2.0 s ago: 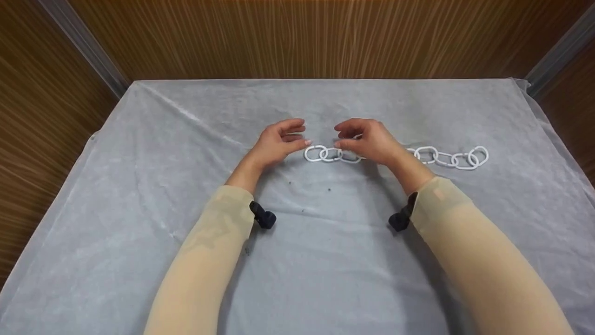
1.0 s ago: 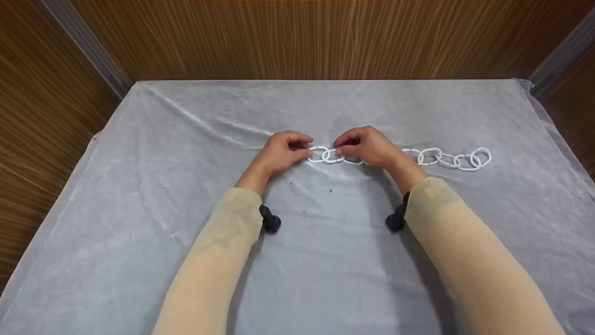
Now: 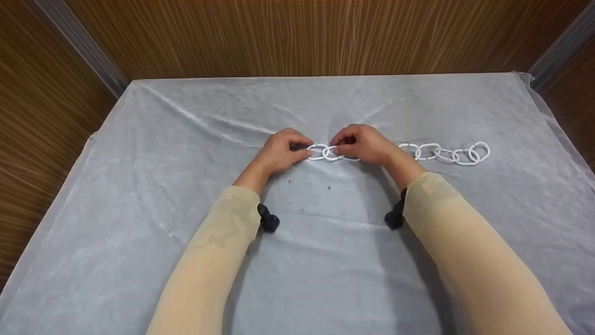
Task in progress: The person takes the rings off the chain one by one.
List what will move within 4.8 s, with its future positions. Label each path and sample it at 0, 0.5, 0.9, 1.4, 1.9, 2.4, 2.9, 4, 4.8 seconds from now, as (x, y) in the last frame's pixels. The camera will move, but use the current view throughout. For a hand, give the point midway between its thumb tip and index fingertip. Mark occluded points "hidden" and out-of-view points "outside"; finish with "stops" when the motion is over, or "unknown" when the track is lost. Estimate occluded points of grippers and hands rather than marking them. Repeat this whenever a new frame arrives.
white plastic ring: (317, 152) (318, 153) (317, 153) (316, 152) (328, 149) (332, 159) (333, 168) (337, 175) (338, 178)
white plastic ring: (334, 154) (335, 154) (335, 155) (334, 153) (334, 150) (343, 160) (351, 168) stops
left hand: (317, 147) (317, 147) (316, 147) (318, 144) (328, 142) (331, 153) (332, 162) (336, 171) (337, 174)
right hand: (338, 146) (340, 147) (340, 148) (341, 146) (344, 140) (353, 152) (361, 160) stops

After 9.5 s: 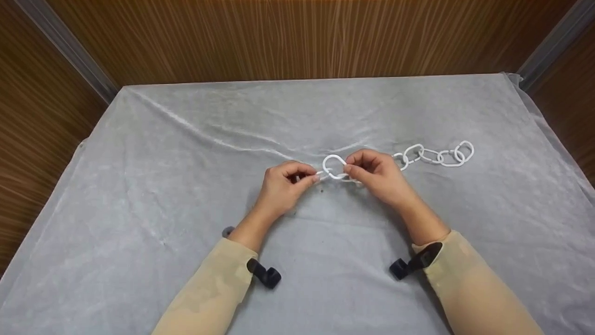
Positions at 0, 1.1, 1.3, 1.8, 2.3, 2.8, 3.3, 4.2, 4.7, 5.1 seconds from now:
white plastic ring: (320, 175) (281, 136) (274, 134) (267, 137) stops
left hand: (322, 173) (279, 133) (271, 129) (265, 132) (264, 135) (264, 136) (264, 136) (297, 134) (325, 154) (328, 161)

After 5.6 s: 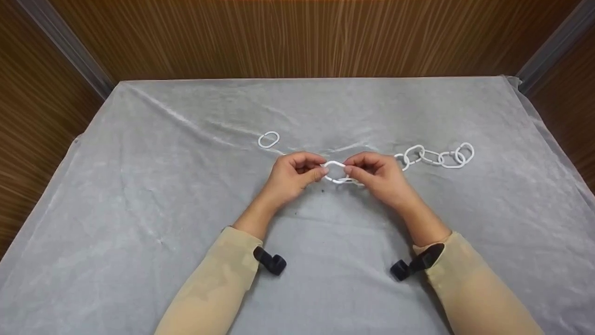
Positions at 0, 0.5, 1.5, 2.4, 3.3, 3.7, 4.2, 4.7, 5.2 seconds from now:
white plastic ring: (335, 172) (334, 173) (325, 162) (323, 160) (323, 161) (324, 160) (328, 160) (333, 161) (334, 160)
left hand: (332, 165) (331, 167) (321, 158) (320, 157) (319, 157) (320, 156) (322, 159) (327, 163) (328, 166)

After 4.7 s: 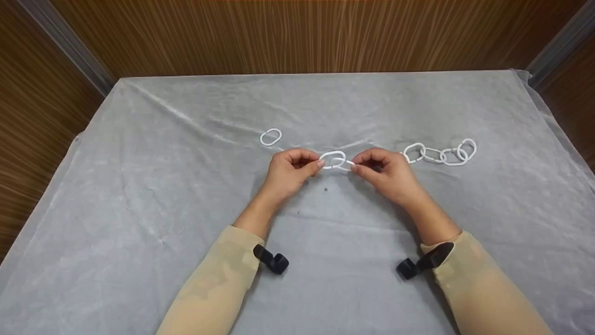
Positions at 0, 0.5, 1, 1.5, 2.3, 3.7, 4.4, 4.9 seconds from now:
left hand: (327, 161) (329, 165) (333, 167) (335, 169) (335, 169) (337, 171) stops

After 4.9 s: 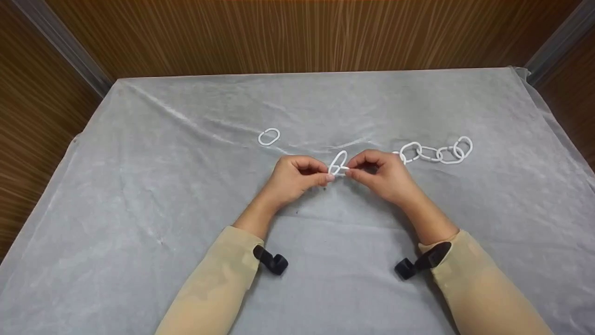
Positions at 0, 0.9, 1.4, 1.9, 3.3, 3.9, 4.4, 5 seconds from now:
white plastic ring: (338, 163) (337, 164) (338, 163) (336, 161) (304, 125) (259, 110) (245, 117) (244, 124)
left hand: (336, 174) (336, 174) (336, 174) (334, 171) (298, 128) (255, 112) (242, 119) (241, 126)

